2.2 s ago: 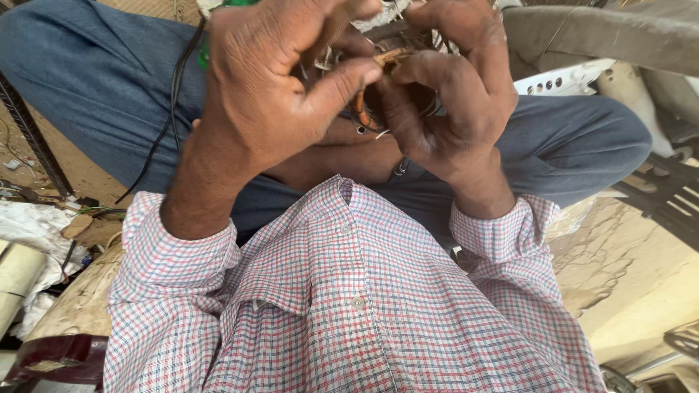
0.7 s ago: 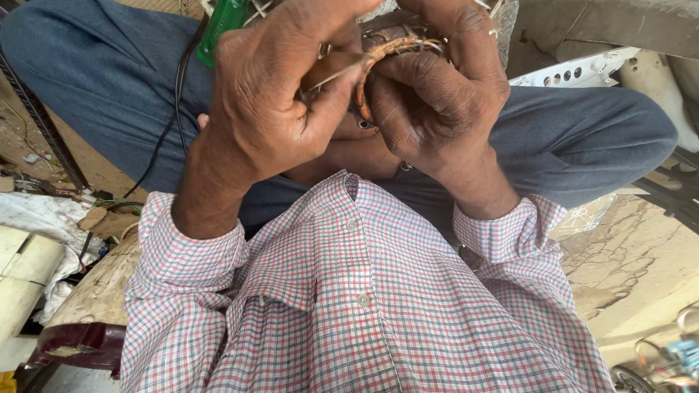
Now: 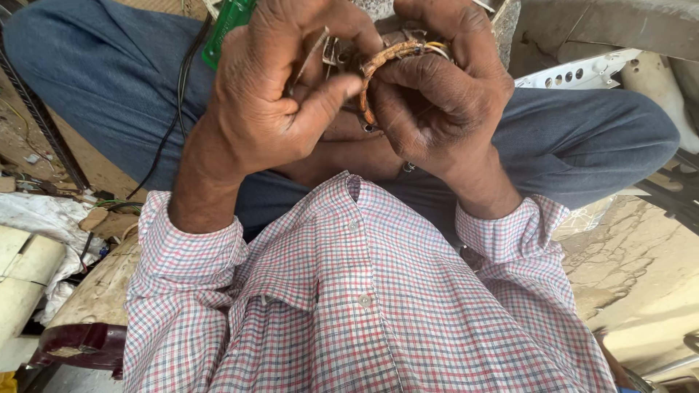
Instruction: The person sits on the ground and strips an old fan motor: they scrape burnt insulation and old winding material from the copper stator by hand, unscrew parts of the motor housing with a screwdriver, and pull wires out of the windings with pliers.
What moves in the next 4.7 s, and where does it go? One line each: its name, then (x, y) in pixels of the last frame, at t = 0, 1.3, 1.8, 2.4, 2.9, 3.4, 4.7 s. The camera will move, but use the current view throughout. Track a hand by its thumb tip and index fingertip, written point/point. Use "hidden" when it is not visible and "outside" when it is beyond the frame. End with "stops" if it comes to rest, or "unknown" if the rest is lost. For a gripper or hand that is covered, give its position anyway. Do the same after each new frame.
thin flat metal scraping blade: (310, 59) (312, 75) (328, 99) (335, 131) (363, 160) (331, 113) (356, 50)
left hand: (357, 77)/outside (353, 70)/outside (365, 77)/(363, 7) (355, 82)/(363, 30) (367, 87)/(370, 65) (371, 78)/(341, 18) (388, 61)/(379, 35)
right hand: (371, 75)/(384, 64) (398, 75)/(429, 42) (406, 61)/(430, 30) (405, 62)/(430, 35) (407, 59)/(430, 34) (392, 64)/(415, 53) (402, 69)/(439, 50)

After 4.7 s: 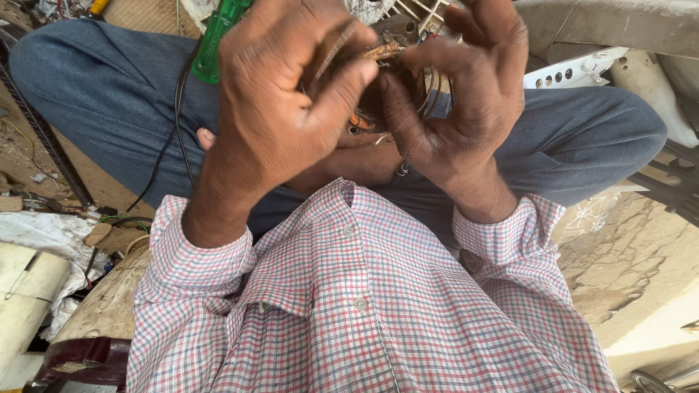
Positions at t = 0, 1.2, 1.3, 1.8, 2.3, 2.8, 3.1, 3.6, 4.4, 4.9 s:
fan motor stator with copper windings: (388, 84) (373, 95) (375, 89) (379, 78) (378, 73) (390, 70) (393, 74) (409, 83) (386, 81) (390, 68)
thin flat metal scraping blade: (332, 52) (320, 48) (311, 47) (258, 43) (194, 37) (204, 47) (205, 44) (208, 44) (187, 58) (173, 66)
left hand: (364, 63)/(352, 37) (358, 77)/(341, 65) (320, 52)/(304, 54) (354, 85)/(332, 23) (354, 49)/(339, 27) (373, 56)/(369, 17) (373, 54)/(372, 22) (382, 47)/(363, 58) (326, 37)/(333, 22) (333, 48)/(332, 25)
right hand: (382, 71)/(415, 50) (409, 45)/(400, 29) (407, 44)/(387, 25) (421, 40)/(390, 24) (402, 76)/(393, 26) (392, 117)/(382, 19) (391, 147)/(371, 2) (397, 137)/(378, 21) (399, 129)/(375, 17) (394, 116)/(376, 1)

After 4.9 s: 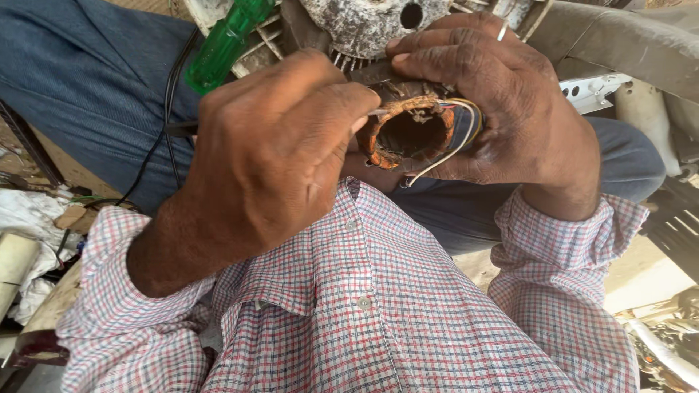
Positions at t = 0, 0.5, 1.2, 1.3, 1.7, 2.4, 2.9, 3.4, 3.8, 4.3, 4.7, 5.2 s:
fan motor stator with copper windings: (411, 126) (411, 125) (411, 128) (410, 126) (409, 135) (404, 135) (406, 137) (406, 142) (403, 138) stops
thin flat metal scraping blade: (188, 128) (189, 103) (206, 90) (204, 90) (210, 97) (213, 107) (217, 110) (248, 83) (377, 113) (245, 133) (301, 141) (358, 149)
left hand: (358, 112)/(361, 94) (352, 115)/(358, 94) (361, 127)/(369, 107) (363, 131)/(367, 104) (359, 129)/(369, 108) (370, 120)/(379, 94) (364, 130)/(381, 115) (398, 138)/(377, 119) (367, 123)/(370, 119) (367, 155)/(388, 136) (360, 143)/(368, 127) (379, 132)/(369, 128)
right hand: (407, 166)/(407, 63) (413, 170)/(406, 61) (406, 170)/(404, 65) (410, 169)/(408, 67) (423, 181)/(413, 74) (391, 123)/(397, 91) (399, 126)/(406, 93) (401, 127)/(399, 107) (396, 129)/(397, 102) (406, 130)/(401, 100) (406, 130)/(402, 99) (413, 130)/(421, 94)

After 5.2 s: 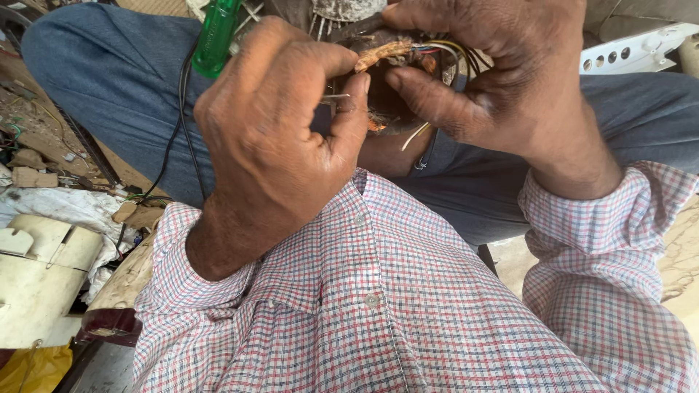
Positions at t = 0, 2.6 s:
fan motor stator with copper windings: (395, 83) (429, 50)
right hand: (407, 76)/(409, 23) (435, 58)/(413, 46)

